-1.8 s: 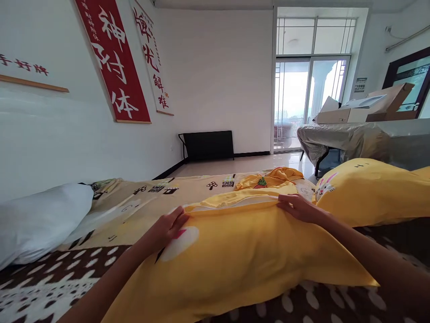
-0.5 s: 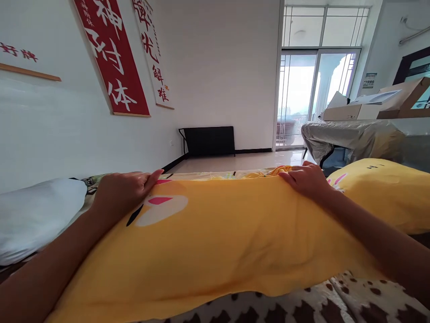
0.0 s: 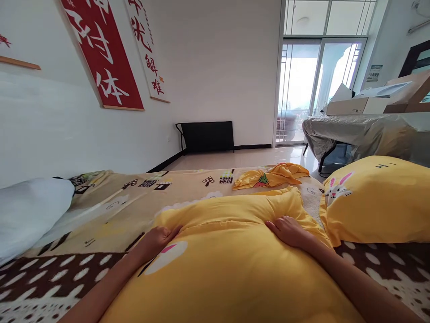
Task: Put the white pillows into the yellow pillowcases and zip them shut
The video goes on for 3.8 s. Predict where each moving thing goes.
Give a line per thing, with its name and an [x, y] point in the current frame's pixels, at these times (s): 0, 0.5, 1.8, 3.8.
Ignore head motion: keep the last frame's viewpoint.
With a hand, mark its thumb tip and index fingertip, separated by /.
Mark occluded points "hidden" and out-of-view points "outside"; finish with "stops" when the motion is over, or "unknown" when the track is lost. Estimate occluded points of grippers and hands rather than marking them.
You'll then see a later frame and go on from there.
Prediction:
yellow pillowcase with white pillow inside: [228, 260] [228, 255] [236, 244] [230, 232]
left hand: [181, 228]/[159, 243] [161, 225]/[161, 222] [301, 238]/[297, 213] unknown
right hand: [267, 221]/[277, 232] [280, 233]/[288, 234] [298, 201]/[295, 201] [304, 202]/[294, 191]

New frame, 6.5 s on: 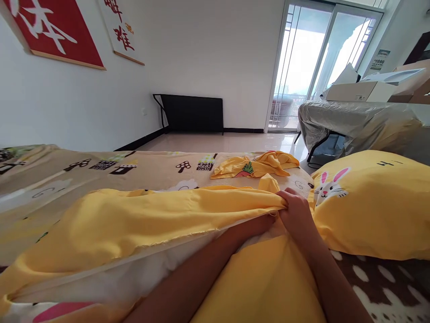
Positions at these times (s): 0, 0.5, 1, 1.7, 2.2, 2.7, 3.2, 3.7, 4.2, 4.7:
right hand: [285, 211]/[273, 205] [285, 207]/[274, 197] [289, 209]/[276, 201] [283, 207]/[271, 195] [281, 209]/[268, 196] [280, 211]/[266, 201] [276, 211]/[265, 203] [276, 211]/[266, 203] [277, 210]/[266, 201] [277, 212]/[264, 209]

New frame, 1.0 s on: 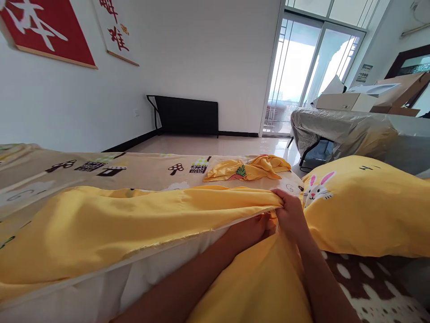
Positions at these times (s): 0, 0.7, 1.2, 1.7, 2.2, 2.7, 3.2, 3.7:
yellow pillowcase with white pillow inside: [171, 249] [163, 252] [160, 252] stops
left hand: [269, 227]/[272, 218] [267, 221]/[274, 220] [266, 212]/[266, 201] [259, 208]/[263, 199] [258, 207]/[266, 200] unknown
right hand: [277, 211]/[266, 203] [272, 209]/[261, 197] [270, 210]/[258, 198] [269, 213]/[256, 202] [265, 213]/[255, 205] [265, 213]/[256, 205] [266, 211]/[256, 203] [267, 214]/[254, 211]

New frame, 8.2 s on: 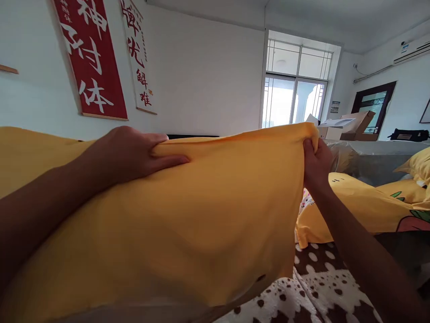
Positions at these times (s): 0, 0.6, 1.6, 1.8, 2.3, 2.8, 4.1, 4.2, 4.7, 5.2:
yellow pillowcase with white pillow inside: [168, 224] [168, 233] [197, 216] [199, 215] [186, 200] [158, 174] [193, 189] [181, 180] [172, 213] [178, 215]
left hand: [186, 160]/[157, 158] [262, 167]/[252, 158] [267, 148]/[256, 150] [258, 135]/[247, 142] [250, 81]/[228, 82] [205, 42]/[180, 54] [210, 140]/[188, 140] [206, 130]/[175, 123] [206, 168]/[191, 170] [265, 150]/[249, 155]
right hand: [300, 143]/[300, 155] [275, 162]/[277, 173] [252, 243]/[244, 231] [251, 247]/[242, 240] [212, 239]/[212, 244] [235, 212]/[242, 220] [267, 142]/[266, 148] [262, 143]/[260, 150] [251, 153]/[250, 159] [252, 201]/[249, 197]

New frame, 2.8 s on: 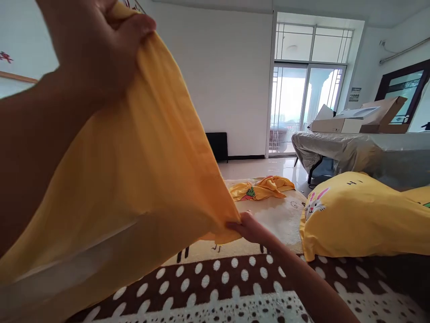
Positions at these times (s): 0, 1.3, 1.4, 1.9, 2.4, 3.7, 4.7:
yellow pillowcase with white pillow inside: [121, 193] [172, 204] [154, 196] [144, 235] [151, 236] [169, 240] [147, 239]
left hand: [156, 17]/[141, 41] [191, 145]/[170, 146] [180, 136]/[149, 128] [188, 177]/[174, 179] [257, 156]/[239, 161] [209, 164]/[206, 181] [174, 175]/[149, 196]
right hand: [228, 222]/[237, 230] [262, 145]/[263, 150] [255, 146]/[256, 152] [242, 158]/[244, 164] [244, 213]/[243, 206] [245, 215]/[245, 215] [251, 247]/[248, 236]

